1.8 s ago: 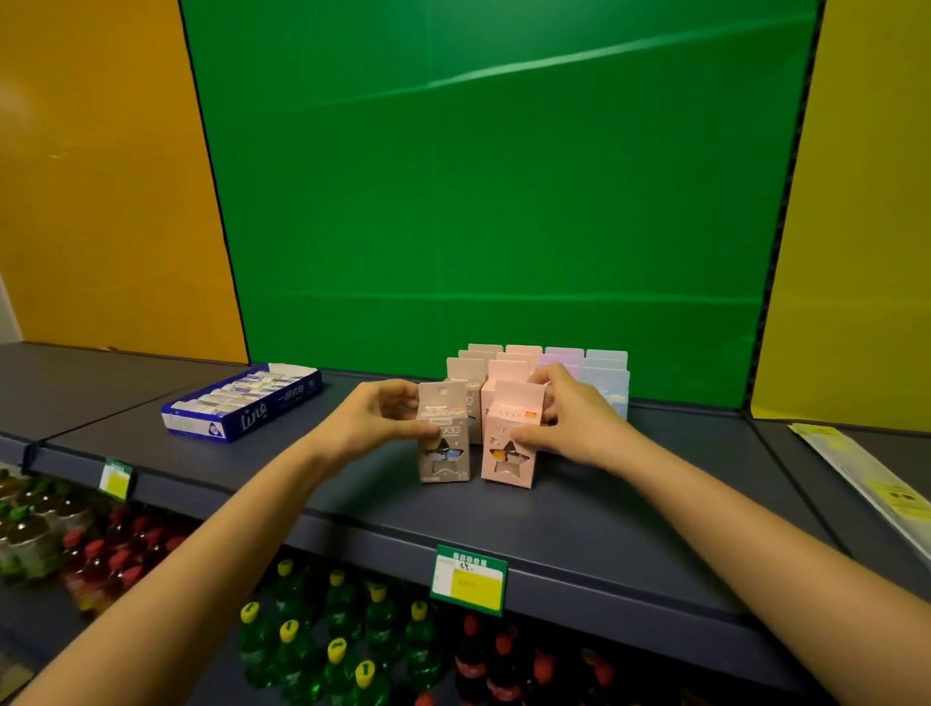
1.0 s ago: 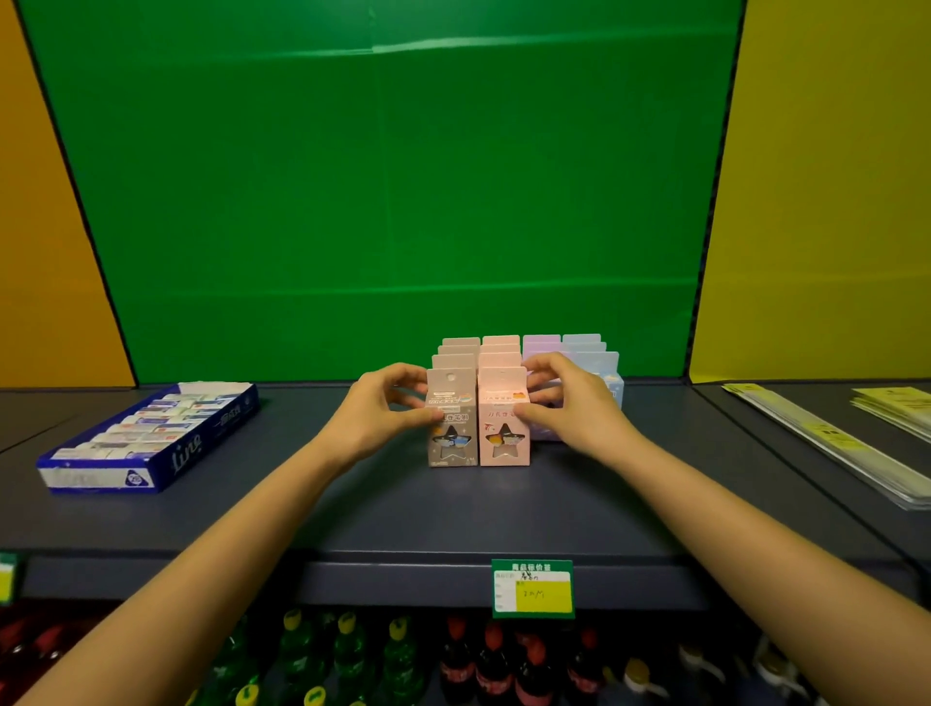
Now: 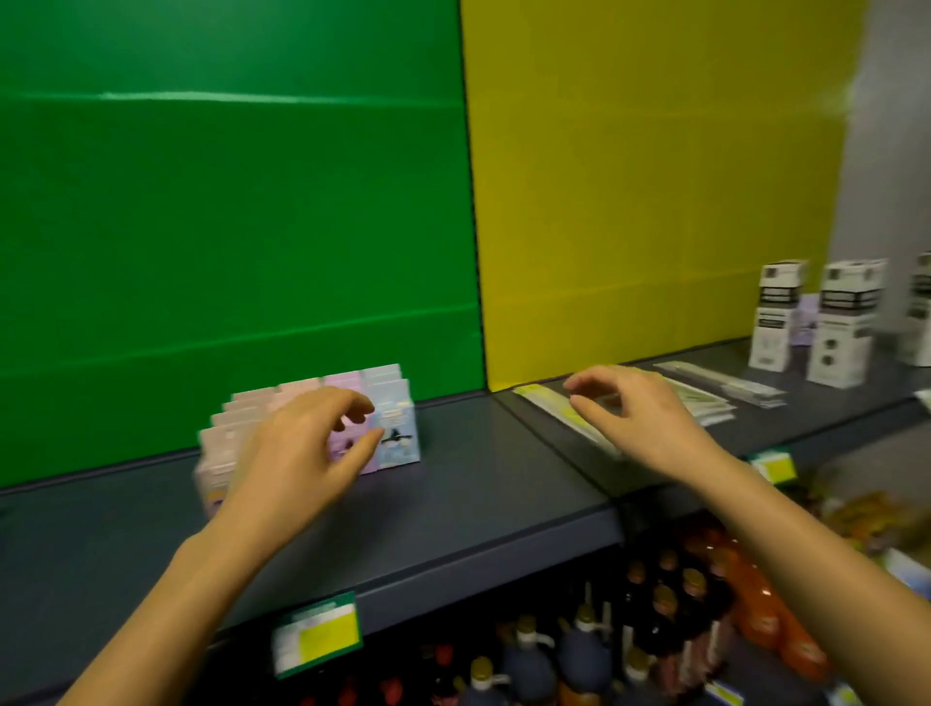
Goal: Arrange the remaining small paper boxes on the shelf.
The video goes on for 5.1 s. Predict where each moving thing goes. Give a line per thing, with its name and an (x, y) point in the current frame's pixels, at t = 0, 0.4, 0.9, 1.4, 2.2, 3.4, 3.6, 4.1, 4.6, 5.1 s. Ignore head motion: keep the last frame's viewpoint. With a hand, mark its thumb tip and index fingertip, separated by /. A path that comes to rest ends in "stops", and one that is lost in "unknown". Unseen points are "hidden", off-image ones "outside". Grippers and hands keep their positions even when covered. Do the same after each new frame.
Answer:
small purple star-window box: (807, 320) (807, 320) (807, 320) (807, 320) (810, 318) outside (911, 186) (850, 355) (624, 474) (412, 442)
small blue star-window box: hidden (858, 320) (858, 320) (858, 320) hidden outside outside (838, 305) (636, 393) (473, 422)
left hand: (380, 429)/(372, 420) (668, 433)/(637, 431) (905, 383)/(866, 387) outside/(928, 304) (837, 319)/(780, 292) outside/(926, 136) (924, 193)/(907, 169) (881, 365)/(873, 329) (657, 473)/(641, 426) (435, 433)/(397, 404)
right hand: (570, 398)/(561, 390) (869, 412)/(849, 403) outside outside (875, 325)/(854, 297) outside outside/(918, 178) (854, 305)/(810, 288) (657, 392)/(615, 362) (484, 419)/(467, 398)

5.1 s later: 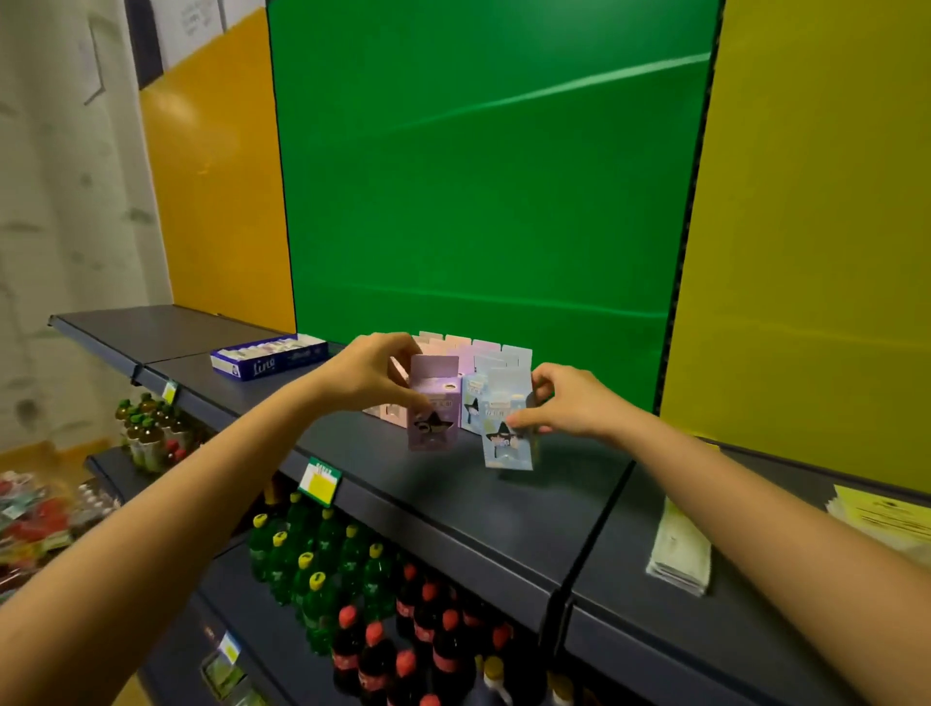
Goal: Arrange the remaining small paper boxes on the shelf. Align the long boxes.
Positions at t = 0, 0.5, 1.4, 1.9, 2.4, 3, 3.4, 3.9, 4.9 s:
small blue star-window box: (508, 422) (484, 413) (466, 406) (462, 404) (477, 409) (468, 408) (468, 408) (468, 408) hidden
left hand: (431, 402)/(426, 366) (434, 398)/(440, 357) (381, 325)/(397, 297) (375, 338)/(402, 363) (381, 327)/(406, 355) (386, 334)/(412, 356) (364, 306)/(373, 315) (598, 479)/(597, 474) outside
right hand: (504, 421)/(521, 399) (477, 413)/(499, 380) (481, 369)/(509, 371) (513, 366)/(482, 379) (533, 349)/(530, 378) (530, 357)/(523, 375) (650, 369)/(660, 366) unknown

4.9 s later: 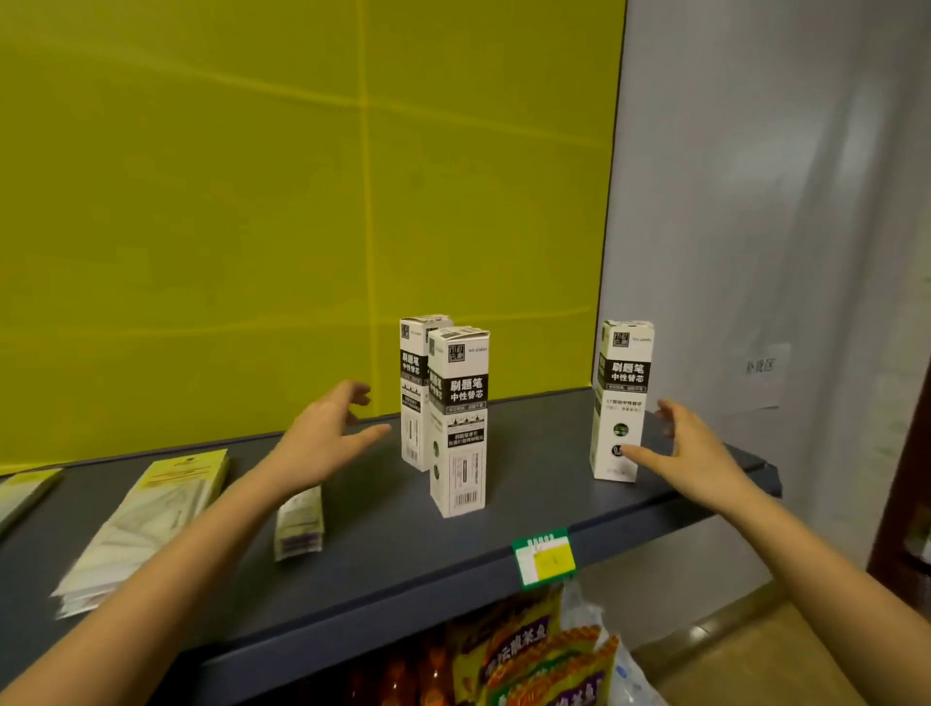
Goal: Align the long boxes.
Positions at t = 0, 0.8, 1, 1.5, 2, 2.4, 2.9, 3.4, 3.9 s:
tall white pen refill box: (419, 393) (394, 385) (385, 402) (416, 426) (473, 422) (459, 424) (470, 420) (458, 425) (456, 425)
tall white pen refill box: (458, 422) (458, 422) (458, 422) (458, 422) (517, 411) (510, 411) (515, 412) (505, 414) (502, 414)
tall white pen refill box: (621, 400) (568, 400) (545, 402) (514, 409) (555, 401) (561, 402) (558, 411) (545, 407) (544, 408)
left hand: (390, 423)/(371, 384) (412, 406)/(388, 383) (400, 424)/(380, 392) (441, 460)/(420, 412) (496, 453)/(476, 408) (486, 454)/(466, 412) (502, 459)/(485, 417) (486, 472)/(466, 422) (486, 482)/(466, 426)
right hand: (618, 448)/(654, 399) (557, 440)/(547, 399) (534, 443)/(529, 402) (498, 456)/(484, 411) (521, 448)/(511, 417) (530, 437)/(526, 407) (530, 447)/(528, 404) (520, 456)/(516, 411) (526, 474)/(519, 415)

